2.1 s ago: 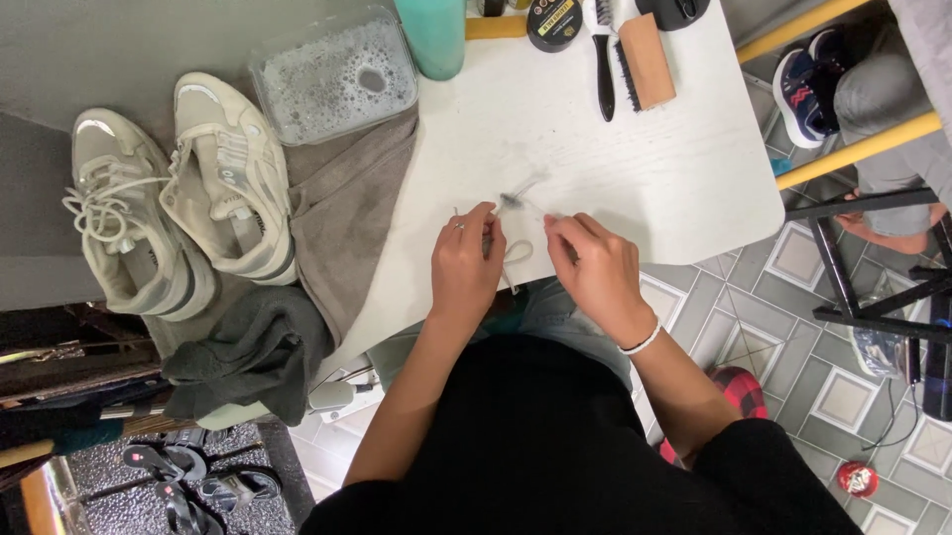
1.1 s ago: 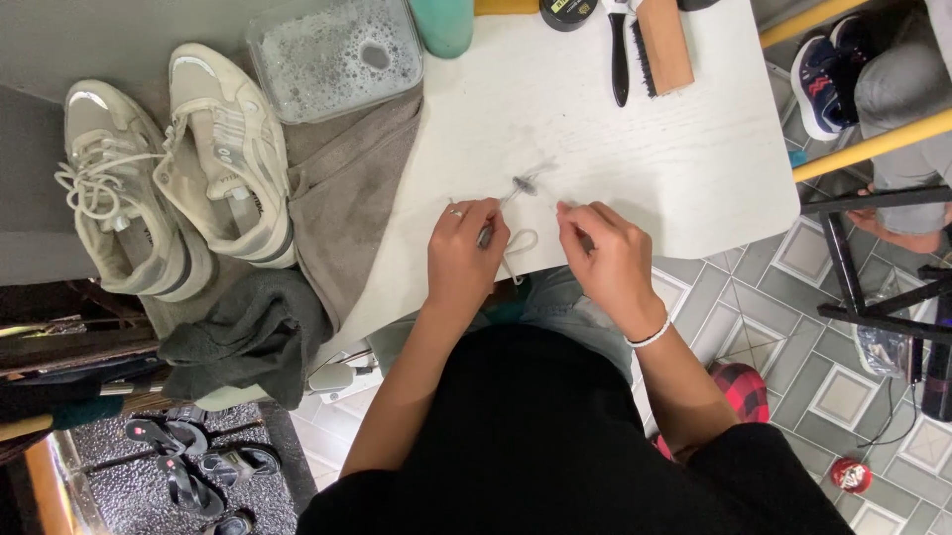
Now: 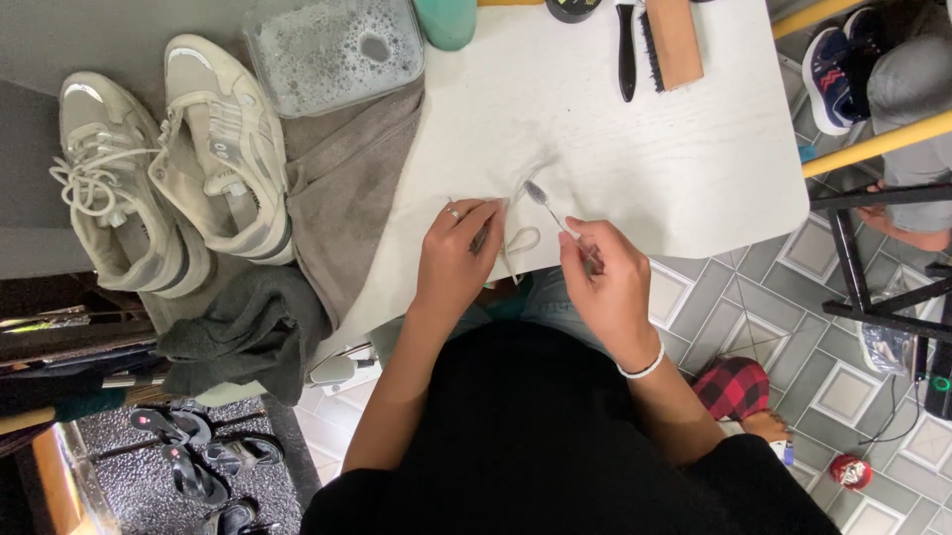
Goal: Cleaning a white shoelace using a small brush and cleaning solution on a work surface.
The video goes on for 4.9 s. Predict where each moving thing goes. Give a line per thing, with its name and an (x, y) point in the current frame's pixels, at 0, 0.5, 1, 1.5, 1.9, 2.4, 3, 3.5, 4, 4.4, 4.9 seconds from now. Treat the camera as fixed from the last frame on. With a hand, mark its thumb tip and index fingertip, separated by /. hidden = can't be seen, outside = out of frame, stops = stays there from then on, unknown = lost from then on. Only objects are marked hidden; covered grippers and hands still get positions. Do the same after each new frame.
clear toothbrush with gray bristles: (562, 224) (535, 250) (610, 186) (590, 141) (412, 74) (413, 62) (529, 199) (532, 186) (523, 194) (546, 179) (545, 183)
white shoelace: (509, 204) (485, 202) (534, 180) (507, 169) (496, 238) (499, 235) (512, 162) (502, 152) (500, 162) (496, 168) (495, 172)
left hand: (500, 217)/(500, 203) (470, 213)/(467, 188) (505, 181)/(531, 159) (496, 182)/(487, 178) (483, 190)/(482, 177) (483, 190)/(480, 180) stops
right hand: (565, 231)/(566, 235) (538, 258)/(538, 257) (607, 203)/(603, 202) (584, 162)/(588, 159) (439, 97)/(430, 76) (437, 79)/(424, 60) (542, 215)/(528, 198) (542, 201)/(532, 200) (535, 208)/(524, 212) (554, 196)/(544, 197) (552, 200)/(545, 196)

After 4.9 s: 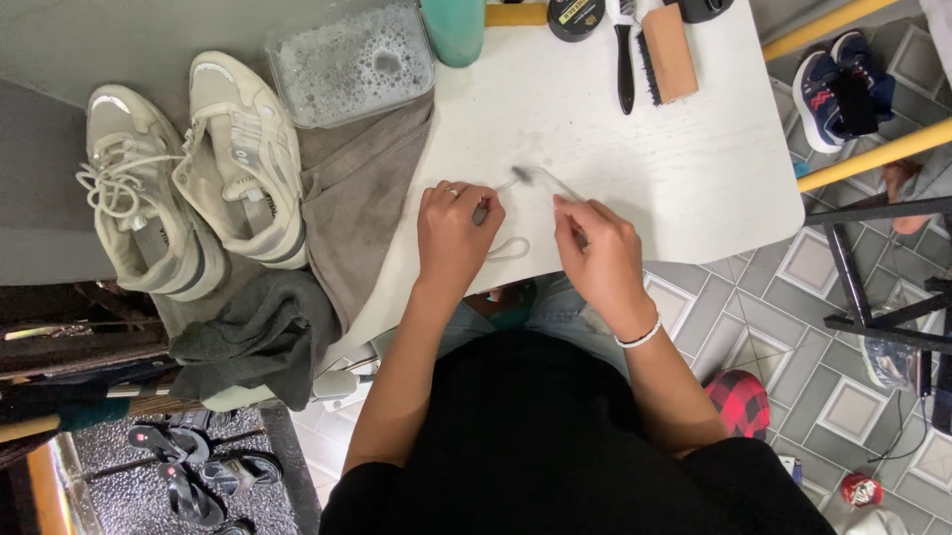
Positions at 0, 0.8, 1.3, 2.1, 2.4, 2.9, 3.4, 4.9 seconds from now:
clear toothbrush with gray bristles: (552, 196) (569, 176) (562, 203) (566, 188) (560, 194) (556, 201) (561, 198) (551, 197)
white shoelace: (504, 186) (548, 189) (524, 181) (520, 179) (517, 182) (522, 178) stops
left hand: (492, 197)/(493, 198) (536, 192)/(541, 182) (511, 196)/(510, 192) (509, 198)/(511, 192) (511, 197)/(513, 190) (513, 197)/(513, 190) (512, 197)/(513, 193) (508, 191)/(508, 185)
right hand: (559, 213)/(553, 209) (579, 191)/(574, 178) (567, 218)/(559, 217) (574, 206)/(566, 208) (573, 212)/(560, 218) (571, 215)/(558, 221) (578, 212)/(562, 216) (565, 214)/(552, 216)

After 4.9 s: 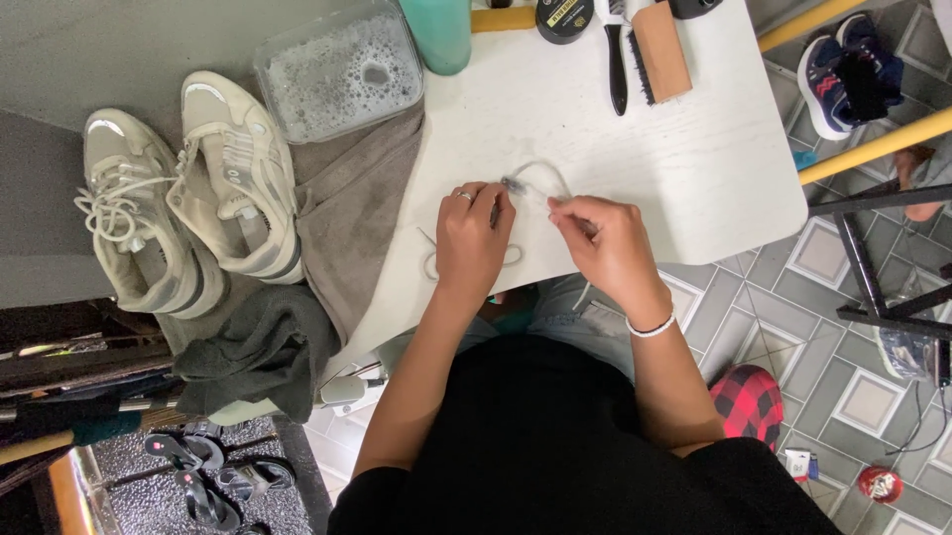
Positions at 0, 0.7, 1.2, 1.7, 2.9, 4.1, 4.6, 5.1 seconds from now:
clear toothbrush with gray bristles: (546, 199) (558, 192) (571, 183) (565, 191) (562, 192) (555, 204) (556, 202) (572, 183)
right hand: (560, 215)/(547, 217) (571, 208)/(558, 210) (585, 198)/(572, 198) (578, 205)/(566, 205) (576, 208)/(564, 204) (571, 215)/(557, 214) (570, 216)/(558, 212) (583, 199)/(573, 190)

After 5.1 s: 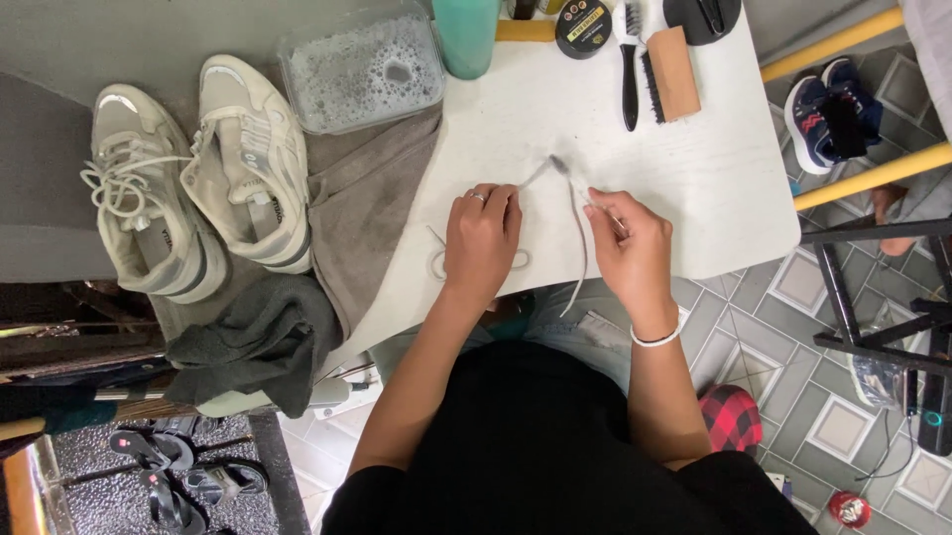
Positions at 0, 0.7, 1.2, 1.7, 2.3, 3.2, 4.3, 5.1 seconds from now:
clear toothbrush with gray bristles: (586, 190) (578, 191) (553, 219) (575, 198) (573, 206) (568, 209) (555, 225) (553, 222)
white shoelace: (528, 180) (524, 194) (529, 190) (524, 193) (522, 197) (518, 197) (527, 195) (526, 193)
left hand: (512, 197)/(514, 189) (512, 209)/(513, 206) (510, 209)/(513, 207) (510, 211)/(511, 208) (508, 210)/(510, 209) (504, 210)/(504, 207) (507, 210)/(508, 206) (507, 220)/(505, 232)
right hand: (596, 207)/(587, 197) (592, 204)/(580, 214) (566, 233)/(557, 244) (584, 214)/(577, 218) (584, 221)/(574, 228) (578, 224)/(573, 234) (561, 232)/(560, 238) (559, 232)/(557, 241)

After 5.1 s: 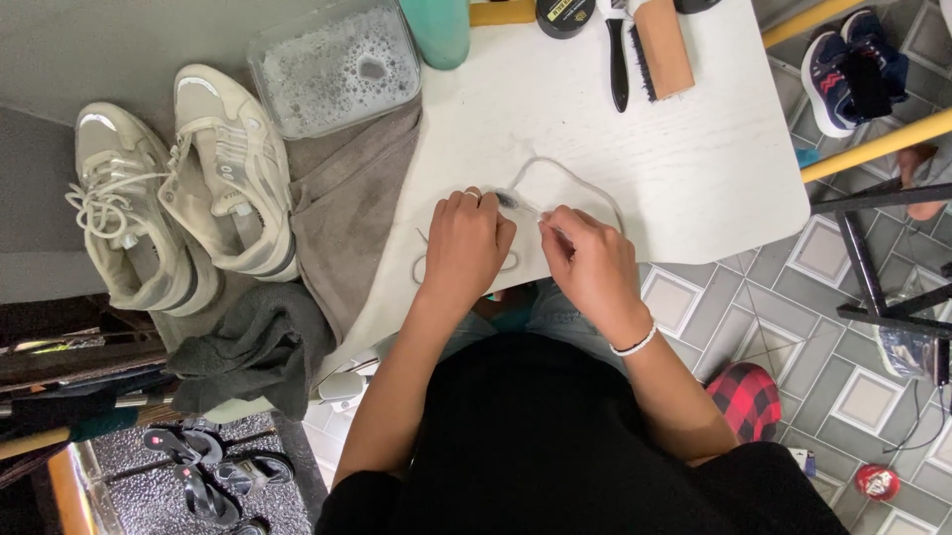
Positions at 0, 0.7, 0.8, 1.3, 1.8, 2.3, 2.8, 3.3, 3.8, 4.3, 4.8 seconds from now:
white shoelace: (512, 186) (494, 204) (494, 203) (501, 201) (500, 203) (492, 199) (501, 191) (502, 188) (501, 190) (495, 199) (494, 200)
left hand: (494, 214)/(492, 227) (488, 224)/(485, 236) (484, 227)/(483, 238) (486, 217)/(487, 215) (483, 214)/(482, 209) stops
right hand: (545, 226)/(543, 235) (548, 223)/(544, 232) (548, 220)/(544, 230) (562, 225)/(556, 218) (550, 227)/(547, 240) (541, 229)/(542, 246) (535, 229)/(534, 248) (535, 226)/(533, 241) (531, 229)/(530, 248) (552, 212)/(551, 225) (551, 216)/(550, 233)

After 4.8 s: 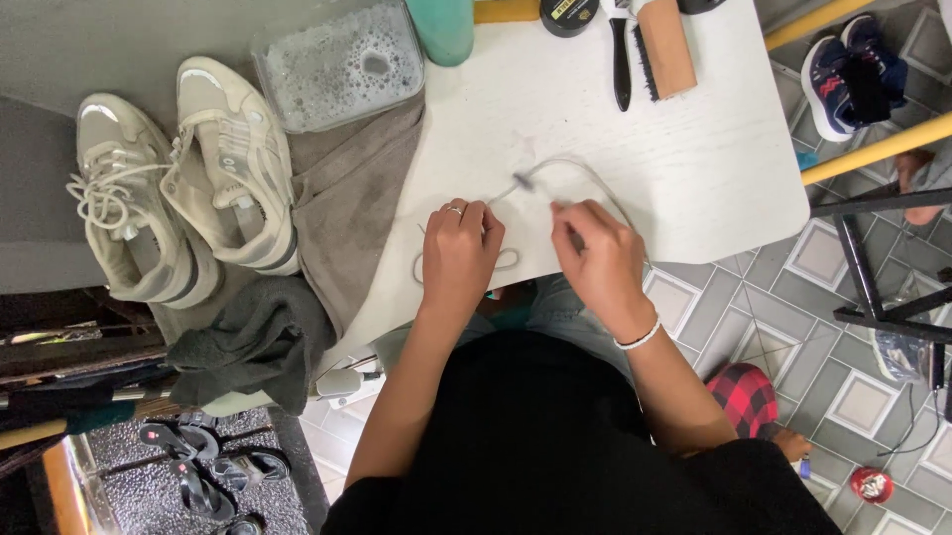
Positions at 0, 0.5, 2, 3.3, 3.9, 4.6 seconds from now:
clear toothbrush with gray bristles: (552, 204) (540, 214) (536, 214) (552, 198) (537, 232) (543, 168)
left hand: (484, 213)/(484, 211) (490, 215)/(487, 212) (488, 212)/(488, 212) (490, 214)/(491, 223) (496, 204)/(496, 197) (507, 214)/(502, 197)
right hand: (557, 213)/(555, 230) (545, 225)/(543, 240) (543, 224)/(541, 239) (558, 208)/(553, 222) (536, 237)/(537, 229) (546, 175)/(545, 165)

